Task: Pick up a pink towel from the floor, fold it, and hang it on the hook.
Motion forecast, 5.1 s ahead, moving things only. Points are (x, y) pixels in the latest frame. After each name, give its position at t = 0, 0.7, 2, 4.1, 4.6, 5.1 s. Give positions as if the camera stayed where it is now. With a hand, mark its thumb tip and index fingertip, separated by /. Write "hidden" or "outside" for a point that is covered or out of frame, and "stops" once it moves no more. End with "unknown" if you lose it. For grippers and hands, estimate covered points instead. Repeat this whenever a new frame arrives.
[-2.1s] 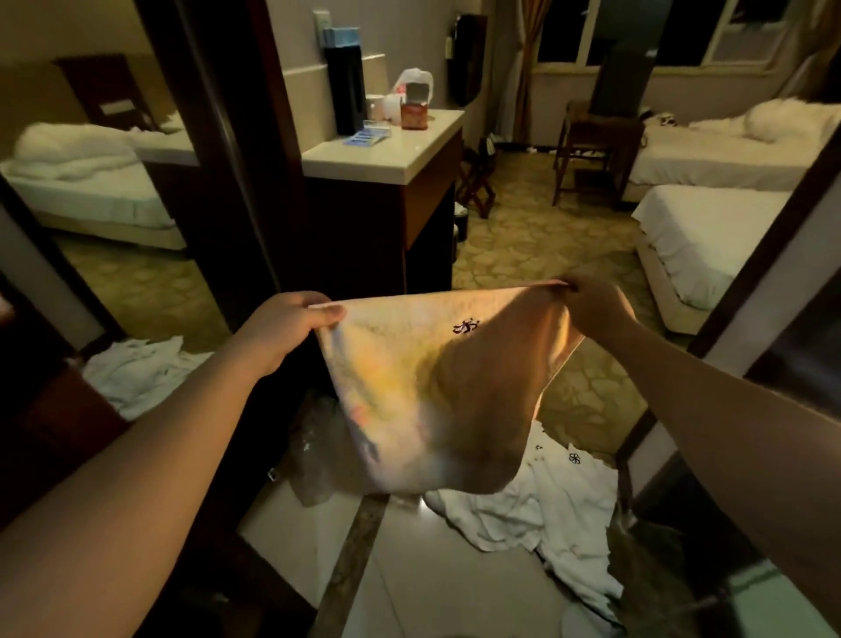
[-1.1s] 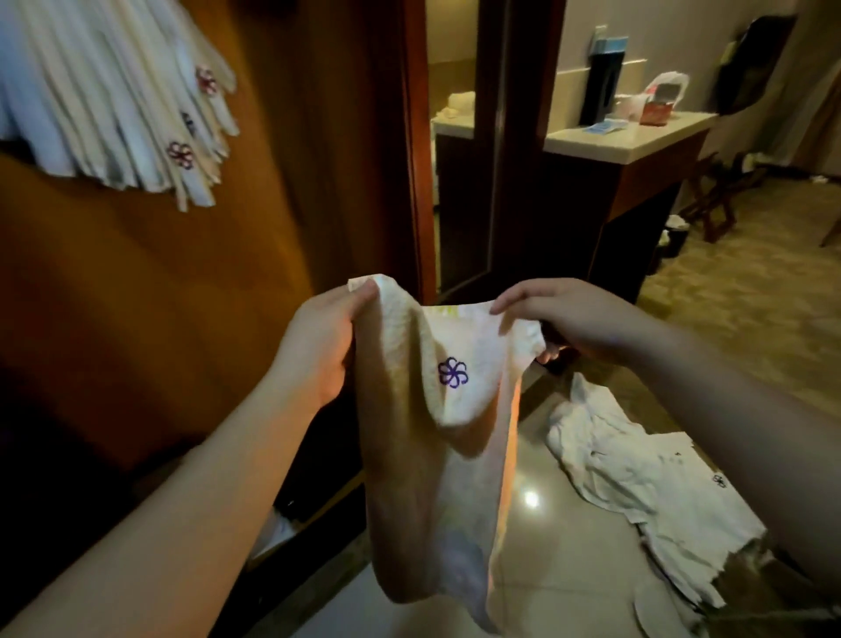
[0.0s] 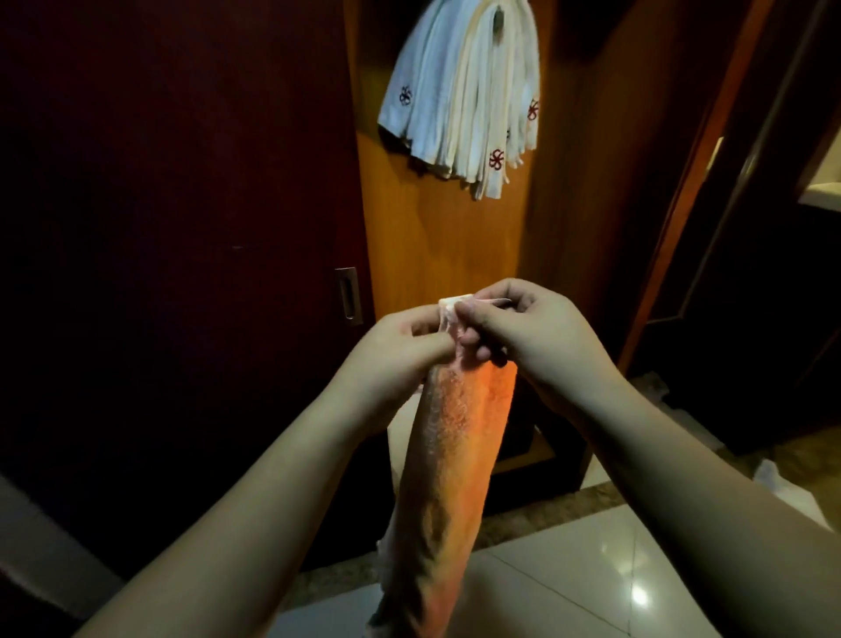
pink towel: (447, 474) (439, 479) (559, 382) (688, 379) (717, 368) (705, 389)
left hand: (466, 340)/(488, 330) (427, 324)/(444, 321) (509, 216)/(536, 210) (734, 218)/(652, 167) (677, 265)/(645, 256) (659, 263)/(649, 264)
right hand: (460, 300)/(463, 306) (523, 400)/(509, 400) (673, 220)/(662, 223) (732, 247)/(649, 240) (737, 218)/(692, 210) (740, 244)/(709, 230)

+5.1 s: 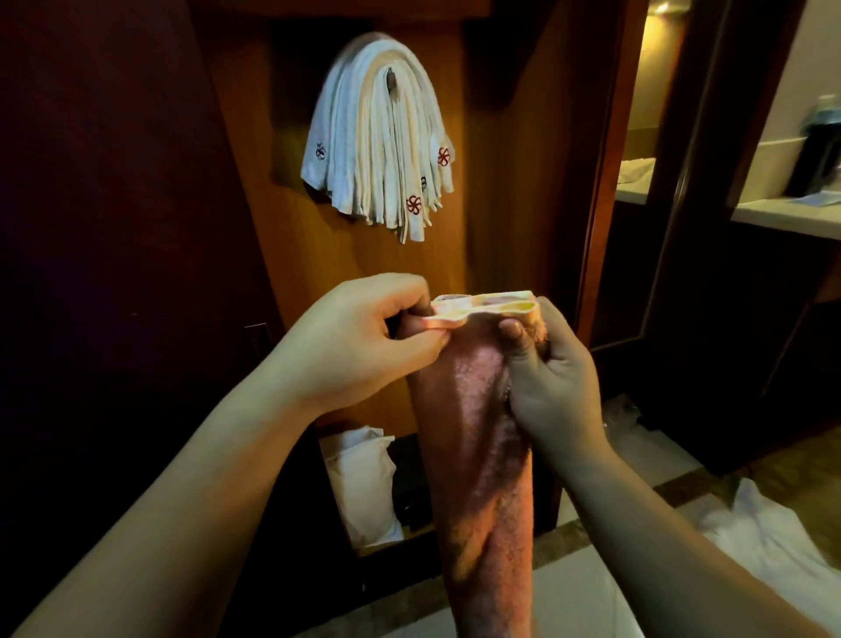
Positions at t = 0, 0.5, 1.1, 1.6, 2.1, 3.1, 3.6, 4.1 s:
pink towel: (481, 474) (451, 477) (415, 431) (420, 423) (427, 430) (428, 479) (442, 499) (451, 496)
left hand: (446, 333)/(427, 337) (458, 361)/(449, 356) (383, 279)/(409, 271) (380, 265)/(398, 255) (382, 258)/(387, 252) (353, 299)/(352, 309) (359, 334)/(359, 349) (358, 367)/(368, 373)
right hand: (502, 314)/(481, 297) (467, 312)/(487, 291) (464, 390)/(441, 396) (459, 402)/(470, 386) (465, 399)/(457, 407) (453, 534)/(437, 511) (471, 527)/(449, 519) (460, 495)/(438, 488)

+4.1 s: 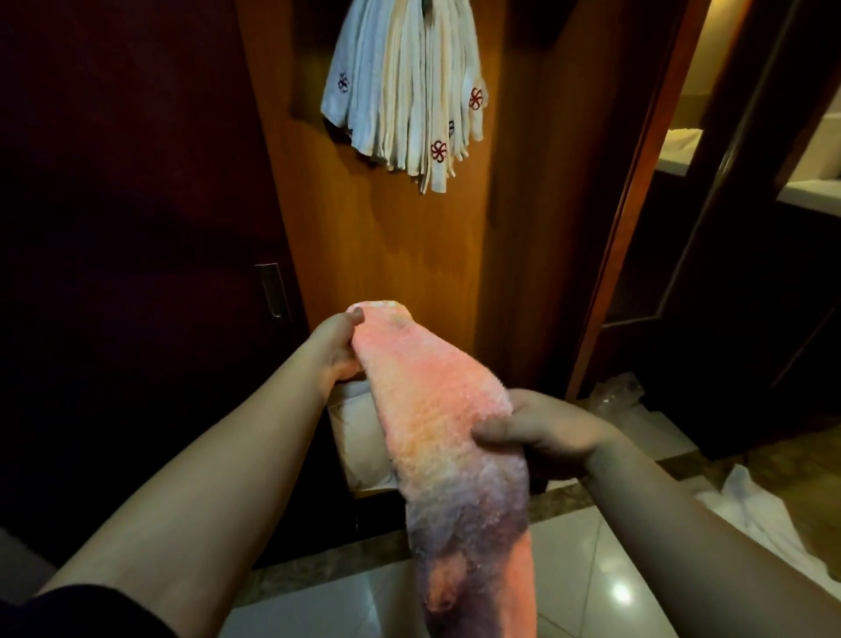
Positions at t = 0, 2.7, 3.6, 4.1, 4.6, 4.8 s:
pink towel: (453, 447) (461, 266) (492, 292) (490, 251) (463, 185) (446, 155)
left hand: (369, 313)/(378, 321) (240, 325)/(232, 295) (308, 404)/(310, 375) (416, 419)/(399, 410) (480, 248)/(501, 252) (479, 204)/(507, 209)
right hand: (466, 444)/(443, 436) (589, 234)/(582, 244) (550, 286)/(553, 274) (533, 204)/(518, 206) (497, 131)/(471, 144) (484, 92)/(458, 119)

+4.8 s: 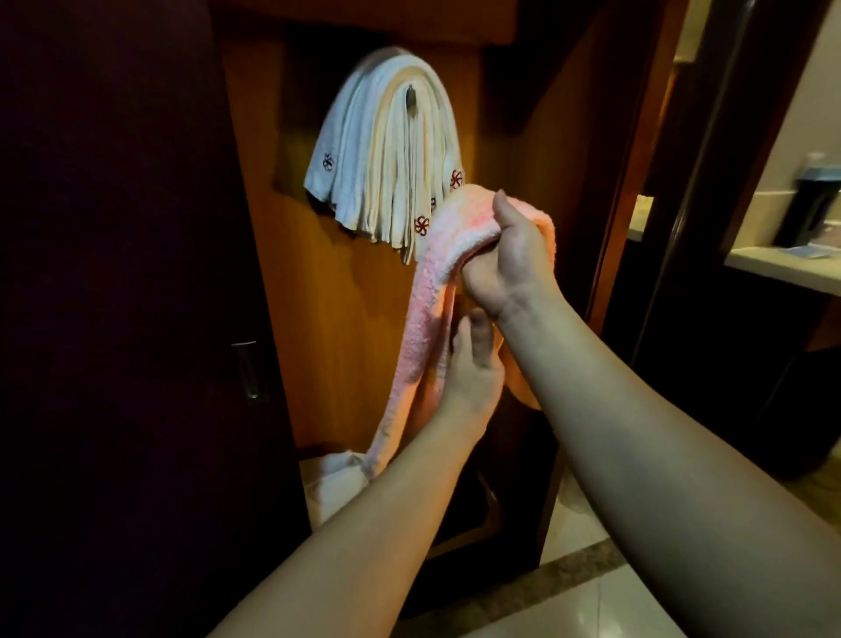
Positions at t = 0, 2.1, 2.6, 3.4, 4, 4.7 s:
pink towel: (447, 250) (393, 32) (386, 43) (377, 44) (379, 44) (387, 47)
left hand: (487, 305)/(507, 300) outside/(356, 27) (331, 10)/(348, 49) (319, 17)/(337, 50) (324, 40)/(315, 46) (299, 57)/(317, 65)
right hand: (484, 194)/(454, 213) (455, 11)/(442, 29) unknown

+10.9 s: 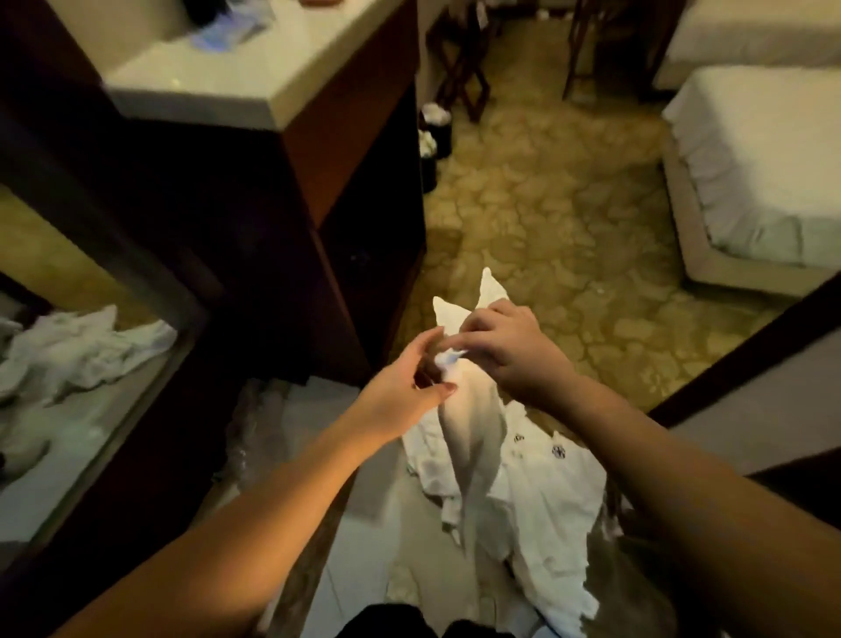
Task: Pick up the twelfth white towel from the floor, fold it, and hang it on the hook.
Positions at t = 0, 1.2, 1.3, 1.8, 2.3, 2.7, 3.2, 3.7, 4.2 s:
white towel: (470, 428) outside outside outside outside hidden hidden hidden hidden

